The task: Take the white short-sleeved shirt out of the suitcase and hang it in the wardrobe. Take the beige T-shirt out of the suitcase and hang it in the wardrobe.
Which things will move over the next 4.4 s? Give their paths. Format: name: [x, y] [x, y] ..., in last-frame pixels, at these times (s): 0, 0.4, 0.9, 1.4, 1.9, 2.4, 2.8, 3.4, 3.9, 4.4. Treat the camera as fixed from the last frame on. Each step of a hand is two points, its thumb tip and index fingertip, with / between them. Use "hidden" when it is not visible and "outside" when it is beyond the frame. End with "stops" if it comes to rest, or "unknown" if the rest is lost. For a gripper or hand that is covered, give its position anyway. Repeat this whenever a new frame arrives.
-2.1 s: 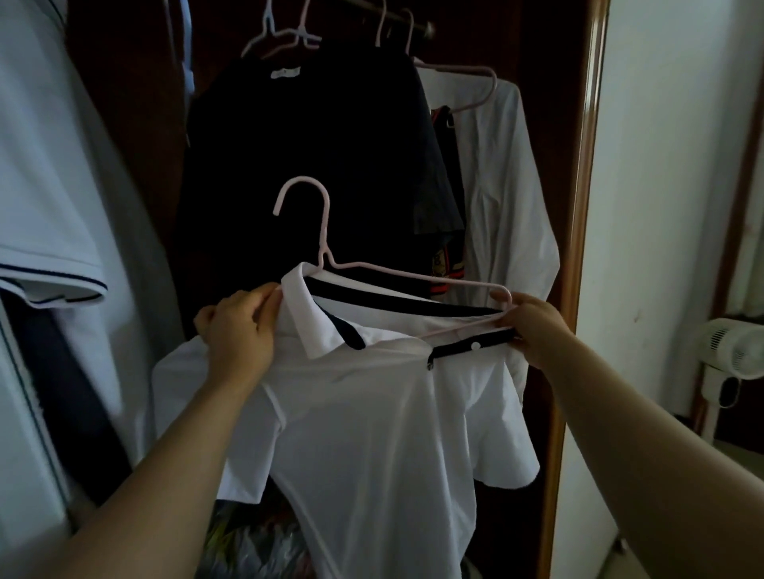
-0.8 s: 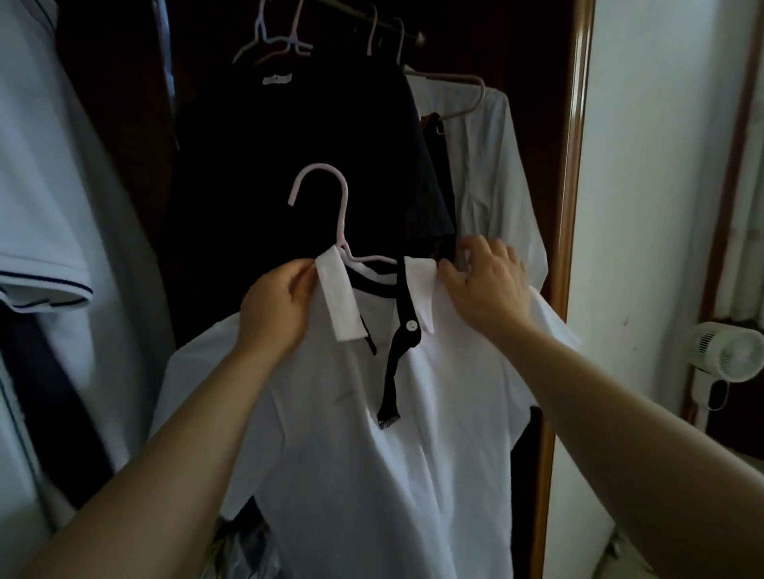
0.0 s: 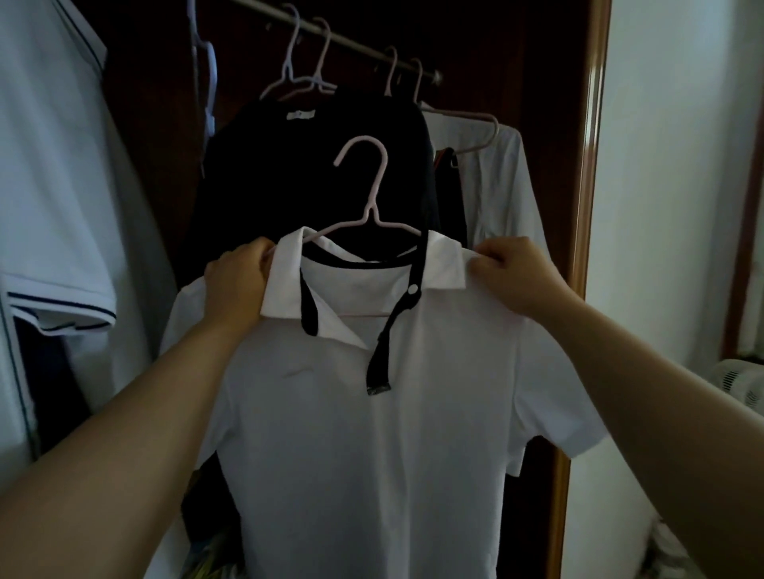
white polo shirt with black trim: [376, 412] [369, 325] [299, 235] [272, 244] [285, 267] [321, 276] stops
pink hanger: [370, 218] [338, 125] [266, 31] [252, 63] [263, 60] stops
left hand: [269, 256]/[267, 260] [290, 215]/[283, 212] [283, 206]/[261, 203] [291, 240]/[272, 239] [331, 288]/[312, 285] [511, 388]/[484, 366] [690, 574]/[694, 561] outside outside outside
right hand: [470, 254]/[462, 264] [449, 129]/[441, 128] [361, 26]/[350, 25] [355, 80]/[356, 76] [416, 181]/[422, 182] [614, 346]/[622, 361] outside outside outside outside

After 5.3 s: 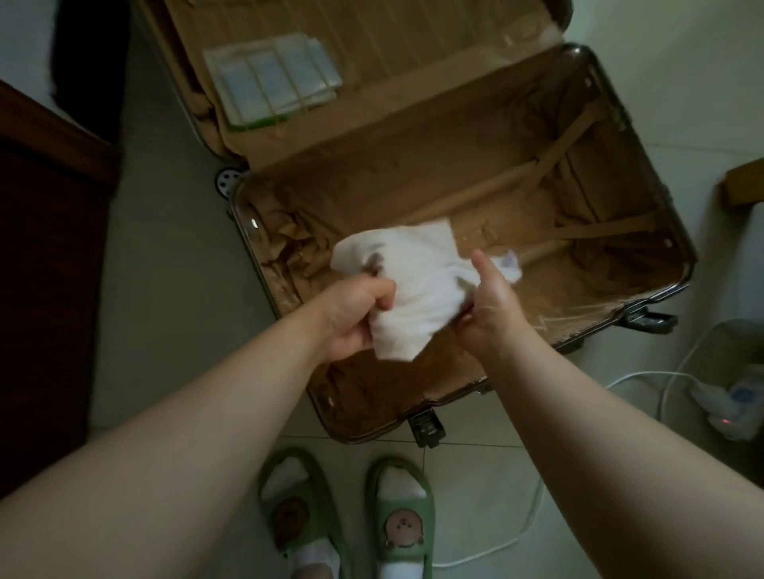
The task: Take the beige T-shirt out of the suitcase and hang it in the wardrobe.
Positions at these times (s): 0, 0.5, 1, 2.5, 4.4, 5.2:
beige T-shirt: [418, 284] [343, 212] hidden hidden hidden hidden
left hand: [388, 310]/[406, 291] [197, 275]/[146, 241] unknown
right hand: [455, 248]/[455, 274] [335, 202]/[340, 197] unknown

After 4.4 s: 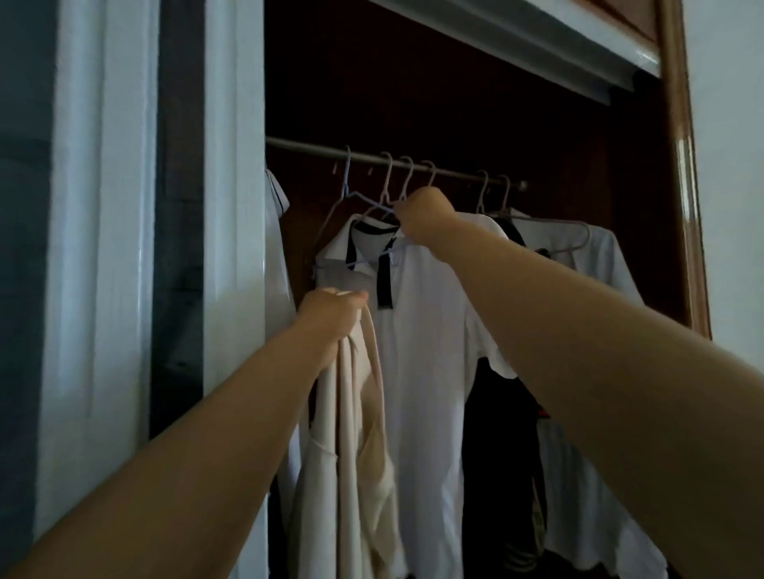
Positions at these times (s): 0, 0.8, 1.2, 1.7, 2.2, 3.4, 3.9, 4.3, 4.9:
beige T-shirt: [346, 448] [388, 455] [430, 509] outside outside outside outside outside outside
blue hanger: [352, 221] [370, 231] [452, 310] [661, 430] outside outside outside outside outside
left hand: [364, 289]/[352, 300] [379, 293]/[375, 317] [415, 330]/[430, 346] [541, 435]/[530, 452] [611, 559]/[617, 552] [593, 550]/[593, 565] [613, 573]/outside outside outside
right hand: [410, 208]/[400, 204] [423, 227]/[409, 231] [518, 340]/[509, 344] [617, 392]/[653, 427] outside outside outside outside outside

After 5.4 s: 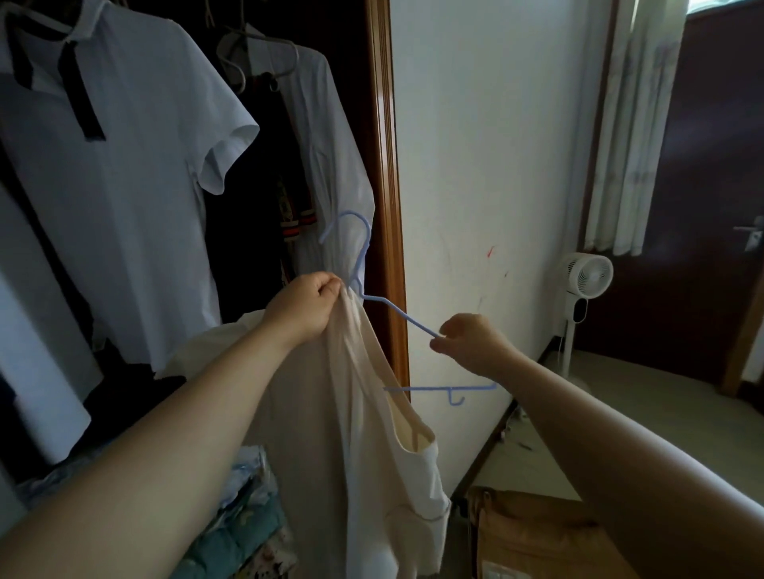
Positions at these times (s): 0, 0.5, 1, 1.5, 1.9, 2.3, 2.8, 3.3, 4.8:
beige T-shirt: [352, 436] [327, 401] [321, 409] [328, 426] [344, 417] [347, 429] [351, 433] [344, 401] [91, 178]
blue hanger: [364, 334] [363, 299] [335, 298] [304, 307] [306, 283] [308, 310] [335, 293] [348, 235] outside
left hand: [337, 277]/[341, 286] [334, 253]/[336, 261] [303, 256]/[305, 273] [272, 279]/[279, 286] [269, 273]/[278, 280] [288, 294]/[295, 296] [333, 282]/[328, 285] [218, 253]/[214, 283] [53, 91]/[26, 90]
right hand: [430, 339]/[440, 337] [422, 378]/[425, 381] [365, 388]/[372, 392] [435, 372]/[428, 369] [439, 345]/[439, 347] [464, 326]/[461, 332] [388, 282]/[377, 295] [417, 250]/[418, 245] outside

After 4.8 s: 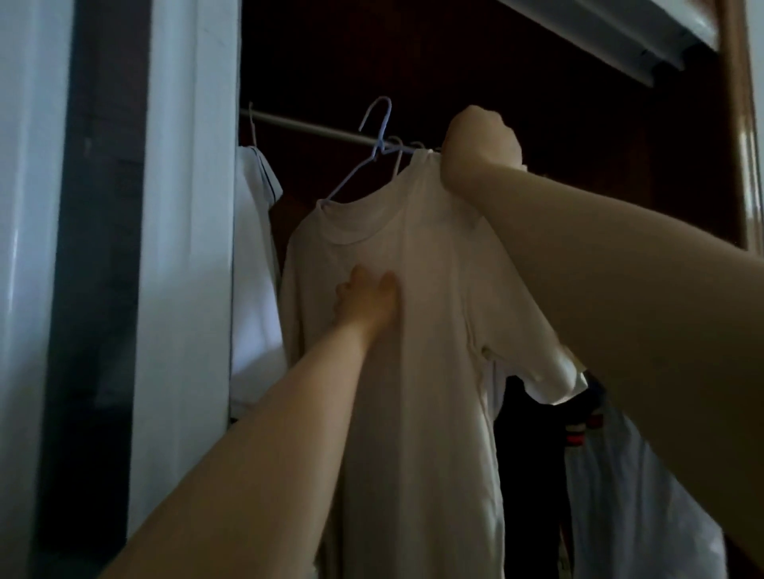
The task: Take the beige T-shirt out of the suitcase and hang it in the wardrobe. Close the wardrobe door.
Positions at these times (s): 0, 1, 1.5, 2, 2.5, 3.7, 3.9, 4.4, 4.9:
beige T-shirt: [412, 370] [385, 371] [390, 392] [495, 334] stops
blue hanger: [372, 173] [346, 198] [388, 189] [388, 189] [388, 189] hidden hidden hidden hidden
frosted glass sliding wardrobe door: [137, 298] [137, 298] [137, 298] [148, 499] [146, 500] [269, 503] [292, 493] [350, 429] [431, 392]
left hand: [387, 274]/[357, 271] [400, 315]/[369, 311] [421, 378]/[390, 363] outside/[122, 540] outside outside/[420, 512] outside/[472, 498] [556, 530]/[553, 475] [633, 520]/[615, 462]
right hand: [469, 147]/[454, 148] [445, 208]/[432, 213] [515, 324]/[514, 335] [446, 418]/[404, 358] [222, 502]/[91, 453] [470, 438]/[405, 408] [523, 428]/[459, 400] [612, 413]/[548, 392] [653, 418]/[601, 385]

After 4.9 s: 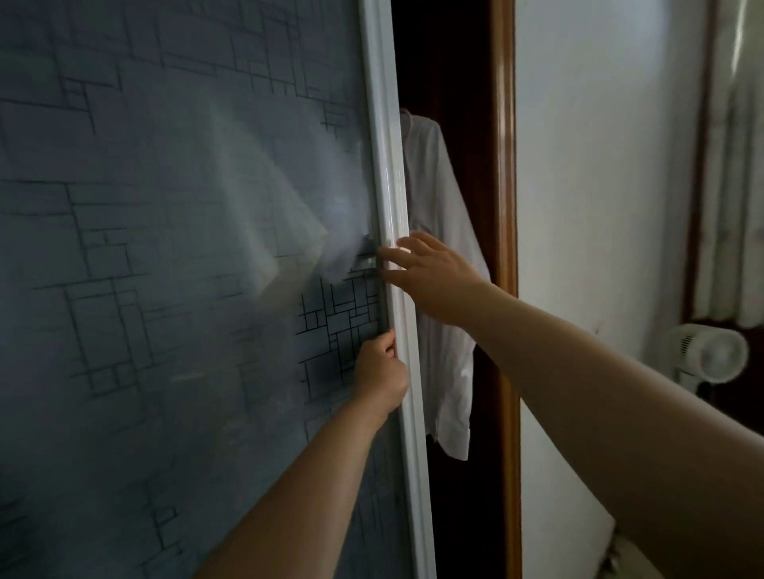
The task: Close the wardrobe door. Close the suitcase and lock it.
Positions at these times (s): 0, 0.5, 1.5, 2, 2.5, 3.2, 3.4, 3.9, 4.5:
frosted glass sliding wardrobe door: [203, 293] [258, 284] [306, 274] [336, 321] outside stops
left hand: [391, 366]/[390, 328] [429, 351]/[434, 327] [458, 330]/[448, 307] [469, 358]/[460, 337] [601, 498]/[598, 497] outside outside outside outside
right hand: [406, 287]/[372, 266] [460, 267]/[431, 231] [463, 261]/[465, 252] [514, 314]/[505, 293] [699, 484]/[690, 467] outside outside outside outside

